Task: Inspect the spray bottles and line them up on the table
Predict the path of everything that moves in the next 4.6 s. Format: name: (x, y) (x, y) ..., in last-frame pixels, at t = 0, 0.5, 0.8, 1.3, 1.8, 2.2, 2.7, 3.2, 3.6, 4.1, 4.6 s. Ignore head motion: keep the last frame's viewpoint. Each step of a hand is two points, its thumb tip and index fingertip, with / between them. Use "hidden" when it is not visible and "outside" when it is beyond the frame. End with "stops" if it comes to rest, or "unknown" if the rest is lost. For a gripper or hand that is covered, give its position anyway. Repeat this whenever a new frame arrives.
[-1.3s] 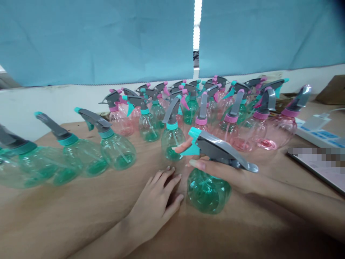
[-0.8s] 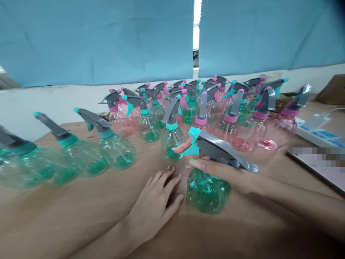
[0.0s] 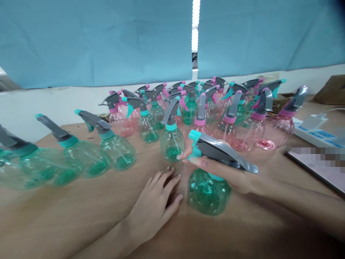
green spray bottle with grey head: (209, 179) (210, 180) (208, 181) (188, 180) (141, 160) (143, 152) (144, 147) (143, 143) stops
green spray bottle with grey head: (172, 136) (172, 136) (172, 136) (172, 136) (172, 136) (172, 136) (172, 136) (172, 136) (172, 136) (171, 142) (185, 186)
left hand: (179, 196)/(180, 177) (179, 195)/(181, 177) (180, 195)/(180, 178) (169, 204)/(171, 185) (127, 207)/(132, 194) (127, 207)/(131, 192) (127, 208)/(131, 190) (127, 208)/(131, 189) (125, 206)/(129, 188) (133, 208)/(138, 193) (183, 212)/(170, 167)

